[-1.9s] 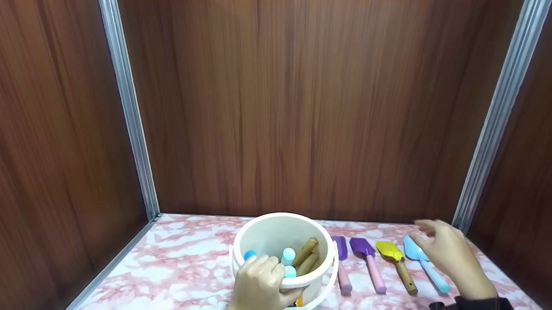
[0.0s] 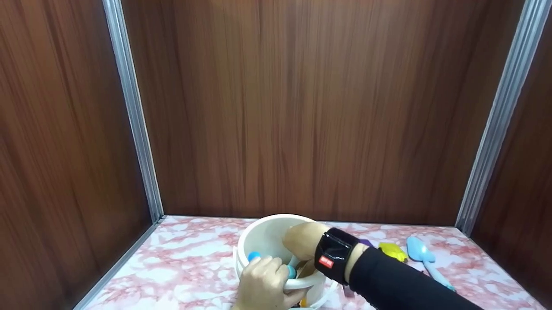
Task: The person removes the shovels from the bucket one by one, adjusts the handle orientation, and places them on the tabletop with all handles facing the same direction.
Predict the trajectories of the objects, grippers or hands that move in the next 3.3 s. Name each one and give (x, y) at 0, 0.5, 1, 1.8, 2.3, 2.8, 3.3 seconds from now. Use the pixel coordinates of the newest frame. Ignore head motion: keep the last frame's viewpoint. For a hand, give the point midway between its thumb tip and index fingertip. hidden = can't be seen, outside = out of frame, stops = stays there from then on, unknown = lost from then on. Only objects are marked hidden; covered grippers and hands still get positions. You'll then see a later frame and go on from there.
light blue pointed toy trowel: hidden hidden hidden (307, 233) (336, 198) (388, 207) (438, 223)

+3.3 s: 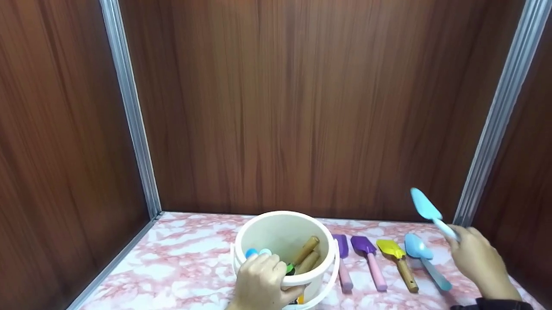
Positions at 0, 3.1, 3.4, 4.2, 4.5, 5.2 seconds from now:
light blue pointed toy trowel: (436, 220) hidden (454, 261) stops
bright green shovel with wooden handle: (304, 252) (304, 252) (304, 252) (304, 252) (304, 252) (295, 263)

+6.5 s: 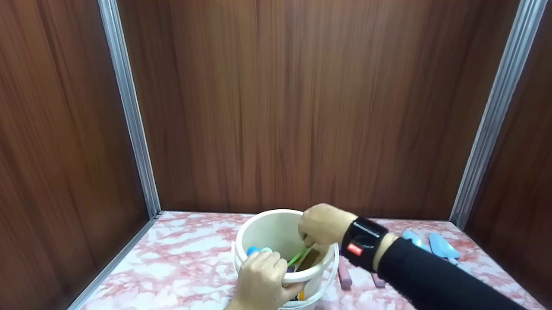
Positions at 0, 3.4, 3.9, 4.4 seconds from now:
bright green shovel with wooden handle: (301, 255) hidden hidden outside

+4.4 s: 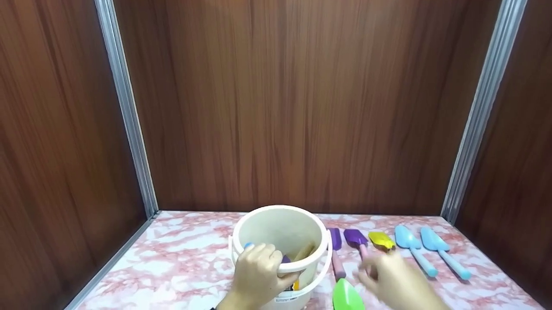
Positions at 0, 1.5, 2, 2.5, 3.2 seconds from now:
pale green shovel with wooden handle: (304, 252) hidden hidden (299, 253) (313, 217)
right hand: (357, 273) (301, 261) (301, 261) (310, 235) (339, 205)

